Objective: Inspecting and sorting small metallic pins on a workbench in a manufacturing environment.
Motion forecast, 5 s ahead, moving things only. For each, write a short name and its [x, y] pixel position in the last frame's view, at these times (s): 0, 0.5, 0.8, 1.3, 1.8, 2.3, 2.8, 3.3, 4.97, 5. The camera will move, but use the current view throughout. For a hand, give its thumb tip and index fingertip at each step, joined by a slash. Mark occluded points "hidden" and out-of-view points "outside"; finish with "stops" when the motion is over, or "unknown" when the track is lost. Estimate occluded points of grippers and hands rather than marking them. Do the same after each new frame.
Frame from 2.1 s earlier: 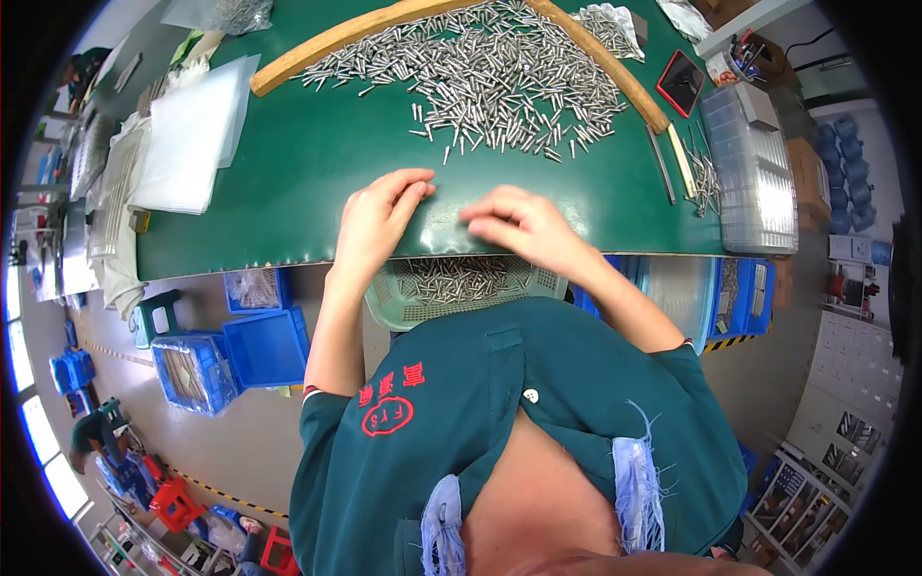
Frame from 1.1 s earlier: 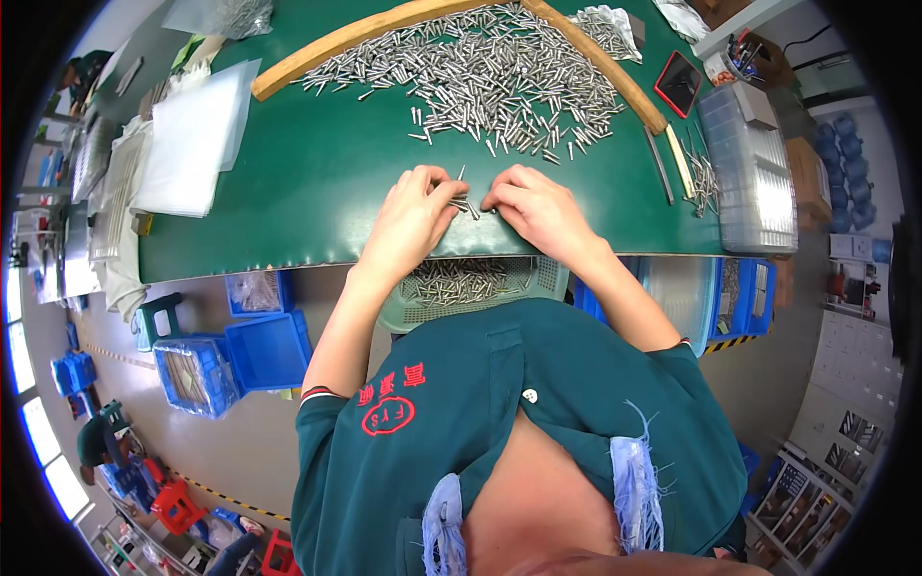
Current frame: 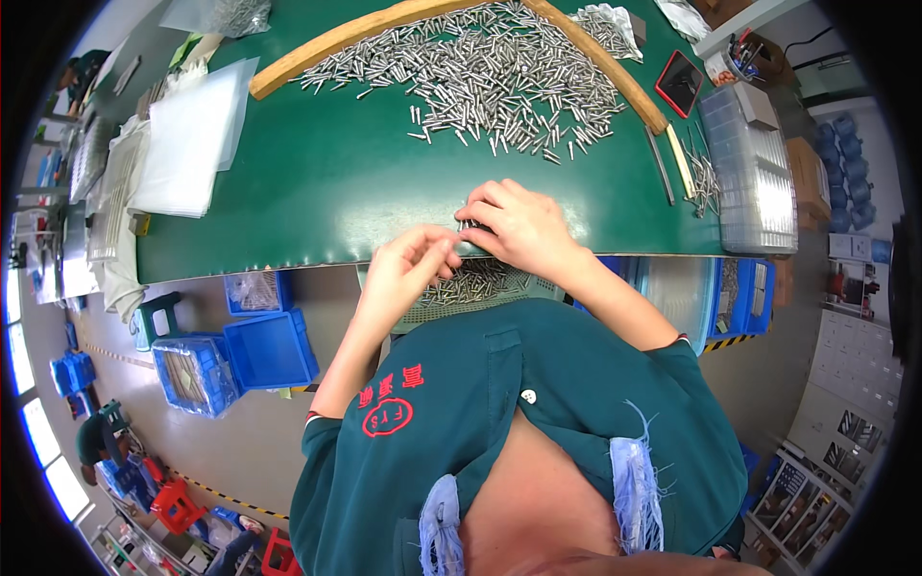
bunch of small metal pins: [467, 226] [466, 245] [465, 257] [468, 252] [490, 230] hidden hidden hidden hidden hidden
bunch of small metal pins: hidden hidden hidden hidden hidden hidden [476, 143] [474, 202] [475, 227] [475, 228]
left hand: [446, 246]/[456, 243] [477, 263]/[498, 269] [476, 260]/[490, 260] [478, 257]/[489, 259] [470, 262]/[484, 251] [407, 206]/[414, 194] [472, 162]/[447, 132] [467, 213]/[467, 194] [451, 236]/[453, 227] [450, 239]/[452, 229]
right hand: [468, 238]/[469, 218] [482, 281]/[476, 262] [487, 259]/[470, 243] [484, 257]/[468, 242] [491, 214]/[476, 223] [471, 266]/[462, 257] [498, 168]/[508, 146] [497, 202]/[491, 193] [479, 244]/[475, 215] [479, 244]/[475, 216]

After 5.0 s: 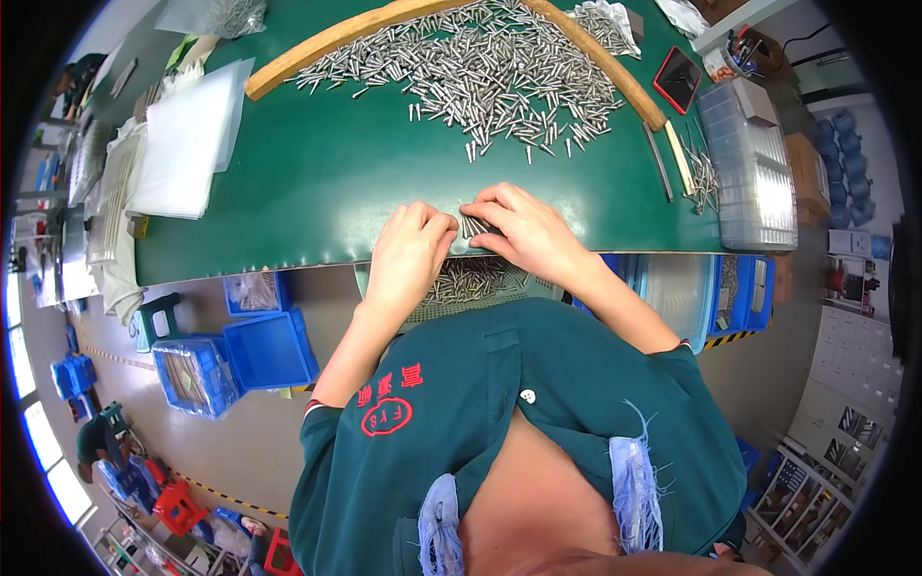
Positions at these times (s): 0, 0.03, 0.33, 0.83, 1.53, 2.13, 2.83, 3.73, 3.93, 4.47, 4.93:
bunch of small metal pins: [473, 226] [472, 226] [468, 232] [468, 240] [468, 253] [457, 264] [486, 248] hidden hidden hidden hidden
bunch of small metal pins: hidden hidden hidden hidden hidden hidden hidden [487, 167] [469, 197] [471, 215] [454, 218]
left hand: [448, 235]/[450, 226] [448, 238]/[450, 228] [446, 264]/[452, 250] [483, 264]/[505, 268] [477, 255]/[494, 256] [478, 264]/[489, 260] [421, 229]/[436, 220] [468, 178]/[474, 164] [461, 208]/[465, 190] [458, 227]/[468, 206] [442, 237]/[436, 215]
right hand: [477, 243]/[473, 214] [477, 243]/[472, 215] [471, 245]/[467, 223] [485, 279]/[477, 261] [488, 251]/[470, 239] [475, 261]/[466, 251] [483, 232]/[472, 242] [507, 177]/[500, 164] [495, 193]/[486, 181] [508, 215]/[479, 187] [467, 230]/[452, 196]

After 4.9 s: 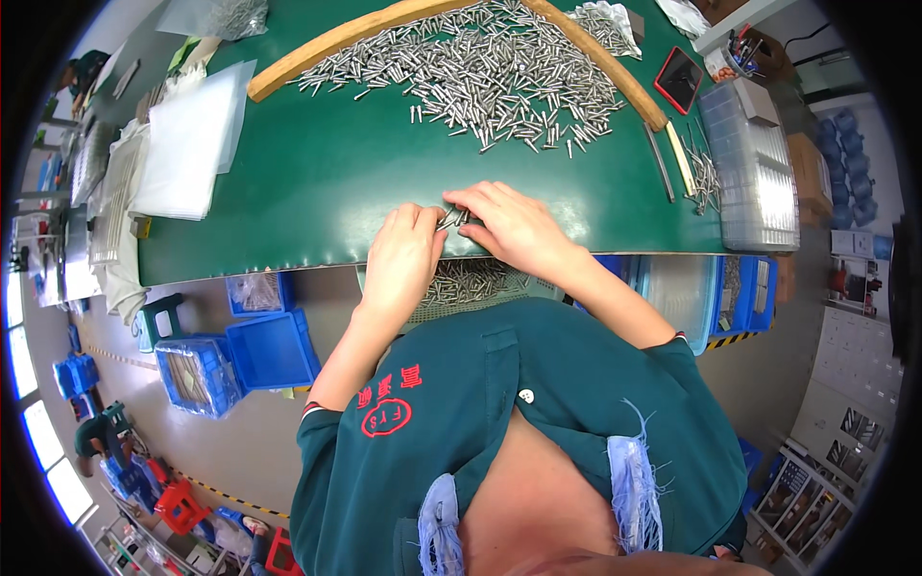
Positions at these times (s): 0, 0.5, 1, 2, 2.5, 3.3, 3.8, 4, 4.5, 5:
bunch of small metal pins: [454, 219] [458, 224] [465, 224] [468, 222] [467, 221] [466, 219] [477, 252] [482, 265] [466, 249] [486, 227]
left hand: [442, 238]/[436, 215] [447, 236]/[444, 220] [448, 240]/[441, 228] [464, 239]/[458, 216] [482, 228]/[480, 217] [455, 232]/[448, 221] [468, 255]/[493, 264] [473, 259]/[492, 268] [468, 255]/[481, 253] [450, 247]/[462, 230]
right hand: [467, 230]/[451, 197] [473, 231]/[453, 191] [480, 240]/[461, 181] [484, 213]/[469, 170] [623, 19]/[640, 2] [473, 231]/[468, 207] [481, 268]/[476, 254] [486, 275]/[474, 254] [482, 244]/[468, 240] [491, 210]/[476, 217]

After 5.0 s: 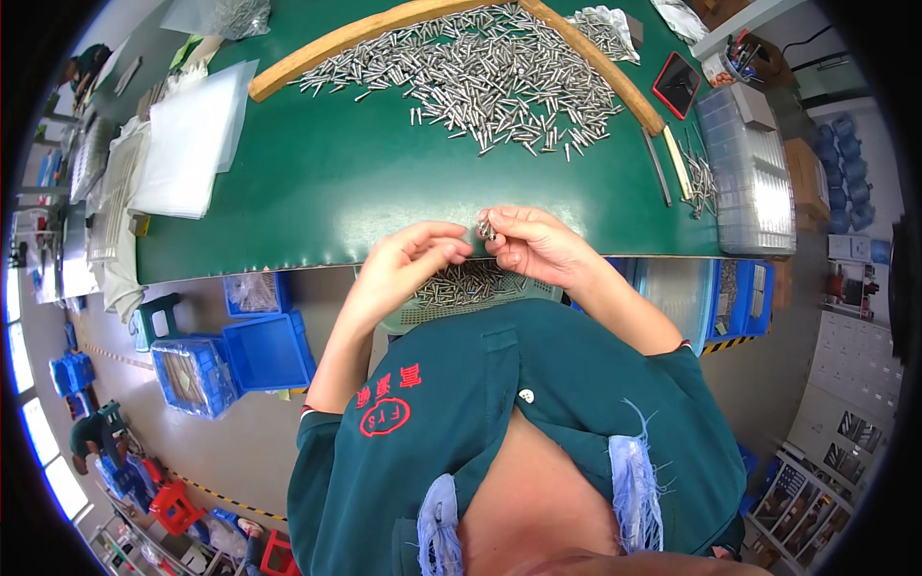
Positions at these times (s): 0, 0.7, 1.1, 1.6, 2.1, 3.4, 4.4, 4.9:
bunch of small metal pins: hidden [481, 144] [471, 191] [458, 201] [459, 216] [448, 234] [463, 250] [464, 251]
left hand: [449, 248]/[461, 233] [473, 171]/[450, 139] [477, 206]/[466, 178] [446, 222]/[446, 196] [444, 226]/[454, 212] [432, 259]/[436, 255] [470, 255]/[483, 256] [471, 255]/[484, 259]
right hand: [490, 213]/[475, 220] [518, 166]/[526, 146] [490, 204]/[488, 187] [484, 212]/[482, 190] [479, 219]/[476, 208] [452, 244]/[448, 224] [480, 258]/[463, 242] [484, 239]/[472, 234]

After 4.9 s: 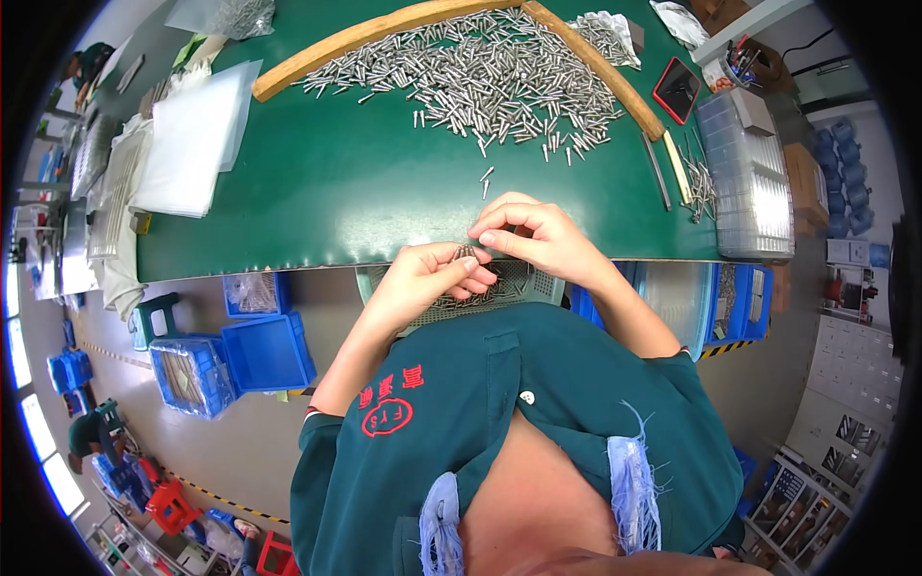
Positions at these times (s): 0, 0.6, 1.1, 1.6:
bunch of small metal pins: [465, 253] [452, 245] [459, 235] [472, 229]
single small metal pin: [477, 240] [591, 61] hidden hidden
left hand: [472, 257]/[485, 261] [458, 250]/[472, 247] [466, 239]/[479, 237] [469, 258]/[481, 249]
right hand: [486, 242]/[474, 236] [596, 53]/[589, 57] [478, 224]/[469, 221] [476, 216]/[470, 230]

